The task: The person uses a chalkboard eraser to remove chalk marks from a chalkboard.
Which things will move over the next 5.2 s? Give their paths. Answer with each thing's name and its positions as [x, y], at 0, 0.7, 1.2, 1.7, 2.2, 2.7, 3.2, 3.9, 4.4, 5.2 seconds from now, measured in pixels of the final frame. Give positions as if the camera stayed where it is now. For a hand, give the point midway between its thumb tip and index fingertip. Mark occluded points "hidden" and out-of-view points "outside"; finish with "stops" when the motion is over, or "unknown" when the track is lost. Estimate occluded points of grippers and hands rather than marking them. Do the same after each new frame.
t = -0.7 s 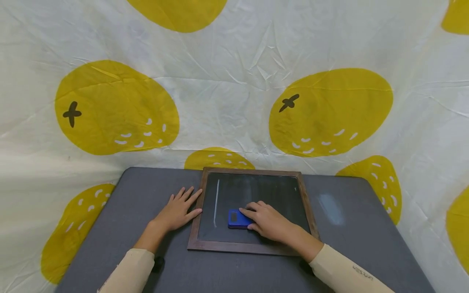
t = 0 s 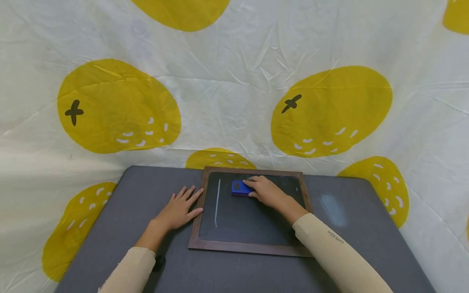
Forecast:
blue chalkboard eraser: [243, 188] [244, 177] [243, 180] [241, 199] [238, 221] [229, 230] [214, 229] [211, 229] [213, 206] [219, 178]
right hand: [250, 188] [251, 177] [250, 181] [248, 200] [245, 223] [235, 233] [219, 232] [216, 230] [220, 208] [225, 179]

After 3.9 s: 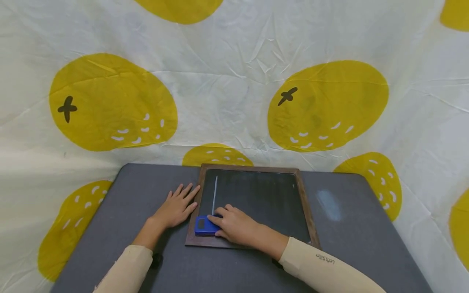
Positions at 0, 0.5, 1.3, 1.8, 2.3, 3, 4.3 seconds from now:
blue chalkboard eraser: [209, 225] [211, 203] [216, 175] [218, 172] [218, 178] [213, 222] [215, 181]
right hand: [214, 227] [217, 205] [222, 176] [224, 173] [224, 180] [218, 223] [222, 182]

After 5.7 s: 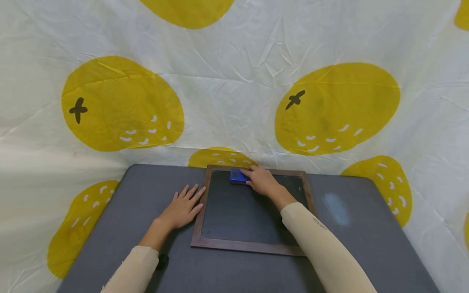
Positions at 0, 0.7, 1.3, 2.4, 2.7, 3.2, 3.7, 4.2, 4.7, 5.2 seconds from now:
blue chalkboard eraser: [241, 176] [238, 202] [236, 221] [275, 216] [289, 215] [292, 215] [299, 200] [320, 182] [339, 184] [340, 197]
right hand: [247, 177] [244, 203] [243, 223] [283, 217] [297, 216] [301, 217] [309, 204] [330, 187] [347, 187] [350, 200]

